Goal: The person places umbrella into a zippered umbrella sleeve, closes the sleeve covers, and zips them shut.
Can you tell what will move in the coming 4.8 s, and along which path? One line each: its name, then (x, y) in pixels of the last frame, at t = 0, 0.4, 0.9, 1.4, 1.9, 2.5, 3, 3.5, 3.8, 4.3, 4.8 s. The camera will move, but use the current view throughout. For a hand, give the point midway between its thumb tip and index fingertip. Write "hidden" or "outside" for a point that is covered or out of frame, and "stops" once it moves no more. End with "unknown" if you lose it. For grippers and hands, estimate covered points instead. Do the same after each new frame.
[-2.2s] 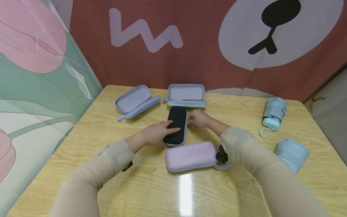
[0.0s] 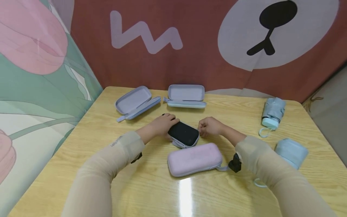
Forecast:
black zippered umbrella case: (181, 132) (179, 135) (175, 135) (167, 135) (164, 138) (158, 140) stops
left hand: (178, 130) (175, 132) (170, 134) (164, 137) (161, 140) (156, 142) (156, 141) (161, 133) (164, 124) (167, 115) (172, 109)
right hand: (202, 132) (200, 133) (200, 135) (194, 143) (188, 149) (181, 152) (181, 150) (204, 134) (224, 126) (251, 119) (266, 117)

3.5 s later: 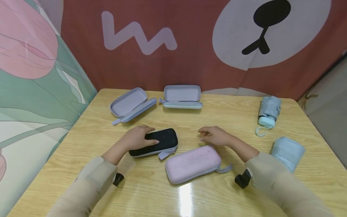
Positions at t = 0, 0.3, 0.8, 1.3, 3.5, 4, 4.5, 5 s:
light blue zippered umbrella case: (182, 99) (182, 99) (182, 99) (182, 99) (183, 109) stops
folded light blue umbrella: (269, 112) (269, 112) (269, 112) (269, 112) hidden hidden (243, 114) (228, 115)
left hand: (157, 135) (160, 126) (163, 117) (168, 110) (169, 118) (169, 113) stops
right hand: (201, 135) (221, 126) (248, 119) (263, 116) unknown

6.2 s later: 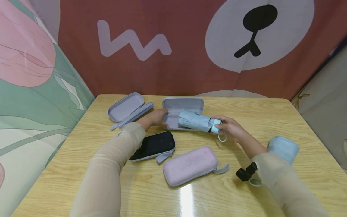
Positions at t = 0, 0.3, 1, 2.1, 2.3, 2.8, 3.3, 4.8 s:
folded light blue umbrella: (198, 122) (194, 121) (187, 121) (183, 120) stops
right hand: (214, 122) (209, 120) (202, 118) (201, 117) (201, 118) (198, 121) (197, 119) (202, 109)

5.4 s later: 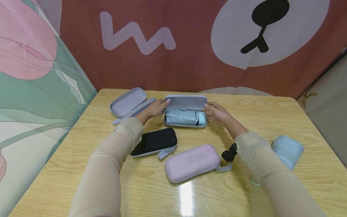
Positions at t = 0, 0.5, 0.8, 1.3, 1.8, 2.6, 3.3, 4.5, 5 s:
light blue zippered umbrella case: (185, 112) (185, 115) (185, 117) (184, 117) (185, 118) (188, 120) (190, 120) stops
left hand: (169, 100) (168, 106) (168, 107) (169, 111) (169, 114) (177, 112) (181, 117) (182, 118) (182, 121)
right hand: (207, 103) (209, 106) (206, 108) (204, 112) (205, 114) (205, 118) (200, 111) (192, 111) (195, 113)

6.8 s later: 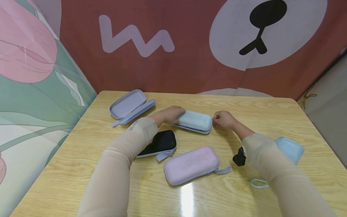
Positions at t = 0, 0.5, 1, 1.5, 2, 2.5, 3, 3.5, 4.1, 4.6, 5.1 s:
light blue zippered umbrella case: (191, 121) (191, 122) (193, 123) (193, 123) (193, 122) (193, 121) (191, 118) (191, 118) (191, 117) (190, 121) (195, 129)
left hand: (185, 117) (185, 120) (187, 122) (188, 123) (186, 125) (189, 126) (191, 124) (196, 124) (199, 126) (201, 126) (197, 128)
right hand: (215, 122) (217, 128) (216, 134) (213, 133) (213, 123) (209, 120) (201, 128) (205, 125) (206, 133) (212, 132) (220, 137)

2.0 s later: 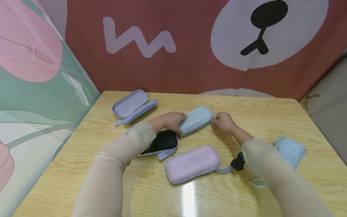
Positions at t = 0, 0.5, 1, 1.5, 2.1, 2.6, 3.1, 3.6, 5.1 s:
light blue zippered umbrella case: (194, 121) (195, 120) (193, 118) (193, 118) (192, 117) (191, 121) (197, 129) (198, 132) (195, 136)
left hand: (187, 125) (190, 125) (193, 123) (197, 123) (200, 126) (202, 125) (198, 127) (200, 130) (188, 132)
right hand: (214, 123) (211, 120) (202, 127) (206, 124) (207, 132) (213, 131) (221, 136) (220, 147) (235, 150)

